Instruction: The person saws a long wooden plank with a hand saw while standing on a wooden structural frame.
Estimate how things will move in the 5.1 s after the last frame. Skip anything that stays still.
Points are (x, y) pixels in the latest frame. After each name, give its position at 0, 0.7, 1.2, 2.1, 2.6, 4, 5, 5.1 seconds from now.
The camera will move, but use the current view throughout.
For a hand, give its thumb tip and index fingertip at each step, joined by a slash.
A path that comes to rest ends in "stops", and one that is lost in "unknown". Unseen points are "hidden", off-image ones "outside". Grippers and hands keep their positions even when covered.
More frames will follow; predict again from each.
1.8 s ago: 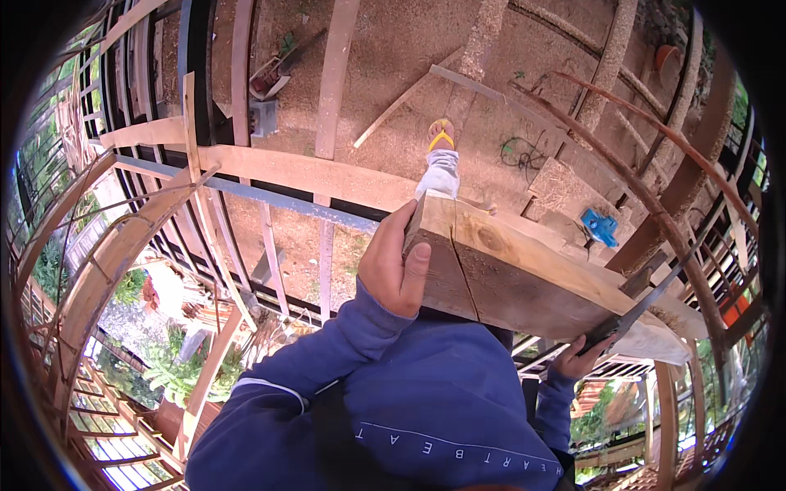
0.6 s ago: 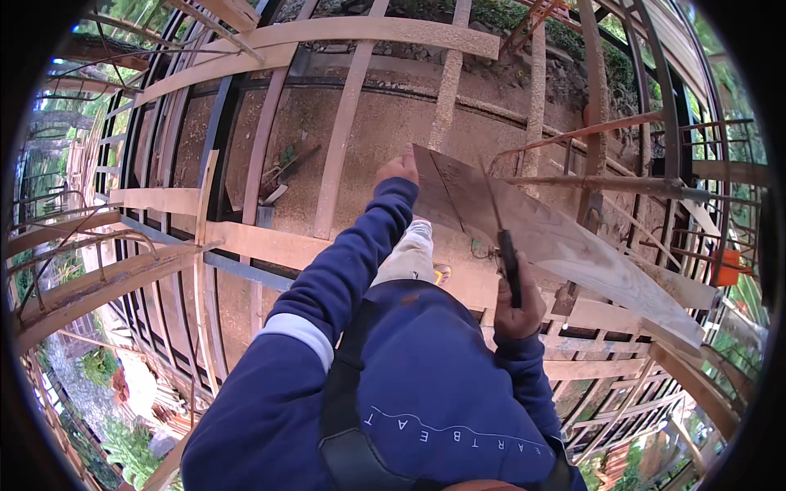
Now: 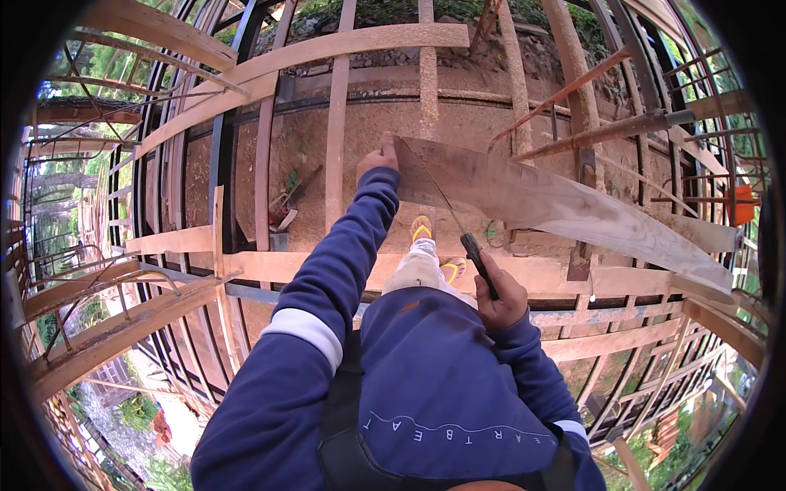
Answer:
long wooden plank: (559, 206) (568, 208) (565, 204) (593, 192) (601, 217) (610, 214) (566, 222) (566, 223)
hand saw with black handle: (457, 225) (440, 179) (422, 166) (631, 279) (656, 254) (655, 241) (450, 233) (444, 244)
left hand: (388, 132)/(385, 157) (396, 127)/(390, 153) (390, 127)/(386, 152) (363, 107)/(357, 117) (360, 126)/(371, 140) (359, 170)/(363, 181) (376, 181)/(380, 196) (377, 179)/(379, 195)
right hand: (479, 276)/(486, 248) (458, 220)/(461, 190) (439, 192)/(440, 165) (590, 307)/(604, 297) (624, 235)/(636, 236) (620, 234)/(632, 227) (487, 286)/(491, 260) (476, 287)/(481, 260)

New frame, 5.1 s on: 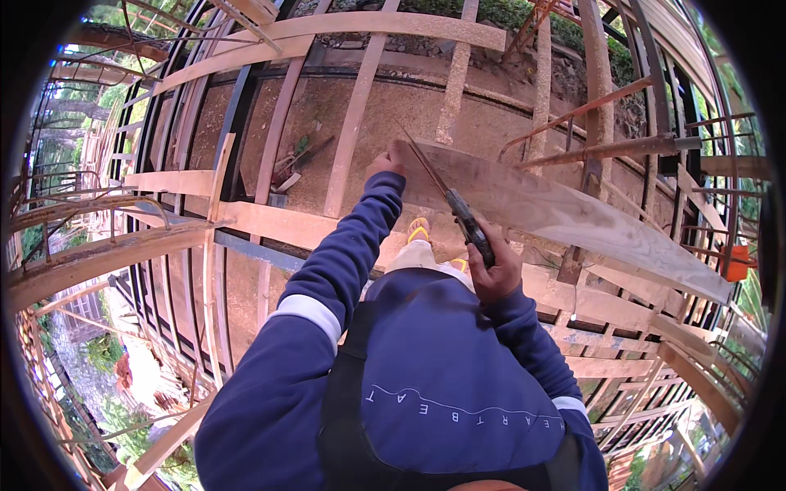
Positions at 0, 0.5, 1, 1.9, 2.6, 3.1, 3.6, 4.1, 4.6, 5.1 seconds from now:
long wooden plank: (565, 217) (560, 213) (549, 207) (550, 205) (557, 205) (560, 212) (560, 209) (563, 210) (549, 203) (507, 153)
hand saw with black handle: (450, 196) (453, 212) (463, 228) (454, 221) (429, 161) (424, 157) (430, 158) (433, 163) (423, 156) (422, 161)
right hand: (473, 244)/(482, 220) (476, 262)/(481, 235) (486, 270)/(489, 244) (479, 268)/(484, 239) (447, 195)/(452, 174) (441, 182)/(445, 165) (444, 182)/(449, 165) (451, 198)/(456, 177) (441, 188)/(447, 164) (450, 206)/(455, 180)

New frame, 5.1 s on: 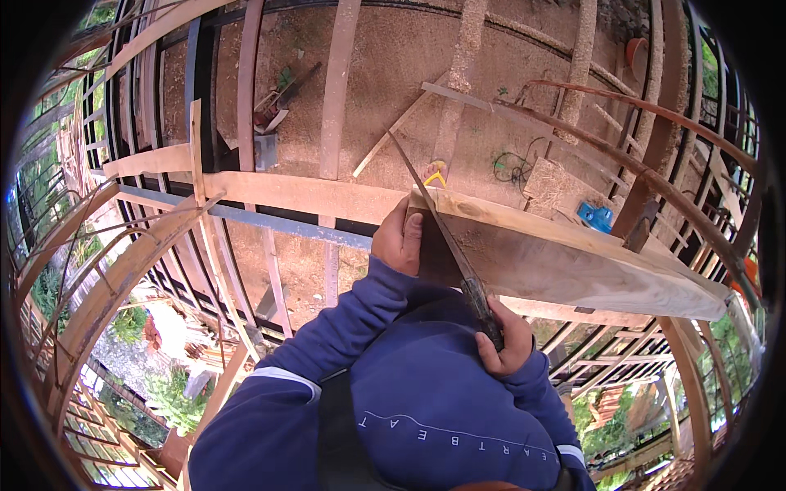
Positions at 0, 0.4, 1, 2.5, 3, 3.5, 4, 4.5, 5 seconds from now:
long wooden plank: (565, 260) (571, 262) (593, 272) (600, 279) (602, 278) (602, 289) (604, 284) (569, 287) (585, 290)
hand saw with black handle: (450, 245) (450, 245) (460, 283) (477, 325) (489, 340) (496, 326) (482, 283) (484, 277) (484, 288)
left hand: (420, 213)/(413, 197) (419, 213)/(415, 196) (412, 173)/(406, 177) (412, 170)/(405, 175) (409, 174)/(402, 173) (418, 176)/(414, 176) (426, 160)/(416, 160) (426, 176)/(411, 171) (417, 172)/(404, 163)
right hand: (479, 335)/(492, 297) (479, 333)/(491, 297) (478, 327)/(493, 297) (485, 360)/(502, 336) (501, 376)/(513, 358) (509, 364)/(518, 346) (492, 318)/(510, 295) (495, 319)/(509, 295) (500, 323)/(505, 294)

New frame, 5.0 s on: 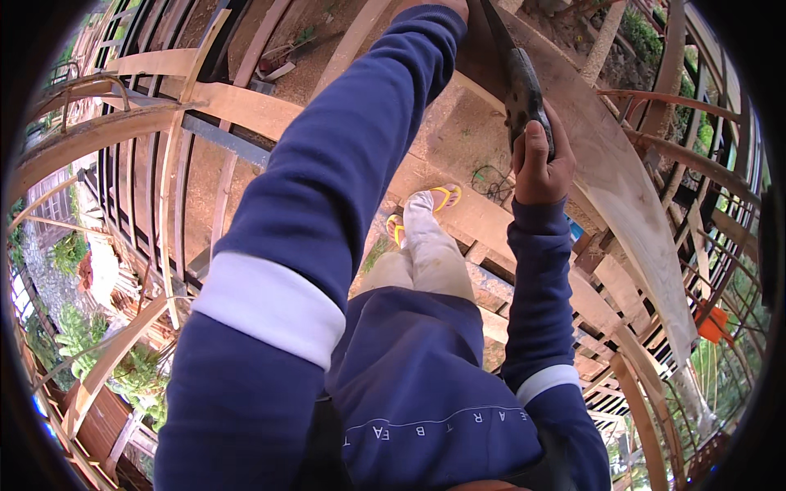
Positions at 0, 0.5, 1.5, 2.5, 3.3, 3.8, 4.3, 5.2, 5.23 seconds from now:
long wooden plank: (610, 172) (602, 150) (593, 146) (601, 157) (586, 164) (584, 156) (586, 162) (588, 171) (590, 175)
hand saw with black handle: (516, 68) (515, 94) (520, 146) (518, 107) (547, 93) (529, 109) (529, 101) (525, 104) (533, 101)
right hand: (535, 126)/(535, 103) (536, 159)/(537, 133) (532, 227)/(531, 198) (521, 173)/(532, 149) (526, 159)/(549, 128) (513, 186)/(537, 157) (512, 174)/(541, 145) (510, 185)/(535, 154) (511, 184)/(537, 153)

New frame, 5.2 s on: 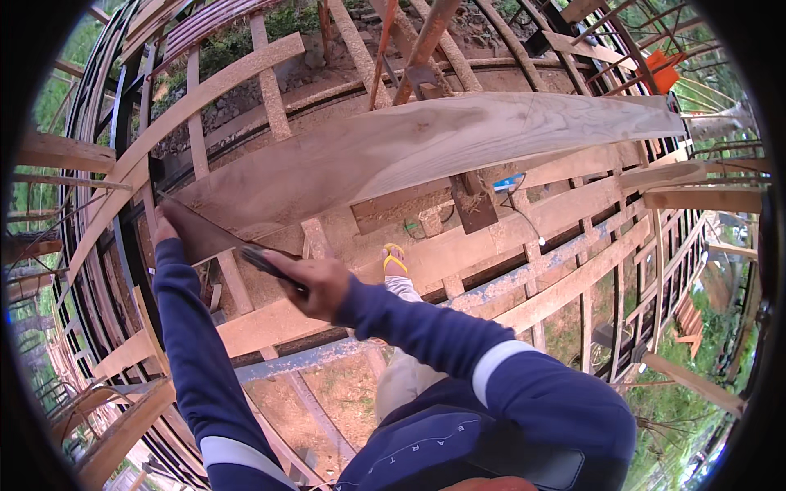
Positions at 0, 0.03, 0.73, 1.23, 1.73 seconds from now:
long wooden plank: (411, 145) (418, 144) (330, 157) (326, 163) (336, 161)
hand saw with black handle: (227, 242) (225, 235) (290, 278) (307, 266) (274, 264)
right hand: (295, 287)/(273, 254) (293, 286)/(273, 251) (365, 322)/(350, 293) (375, 313)/(362, 282) (336, 303)/(325, 272)

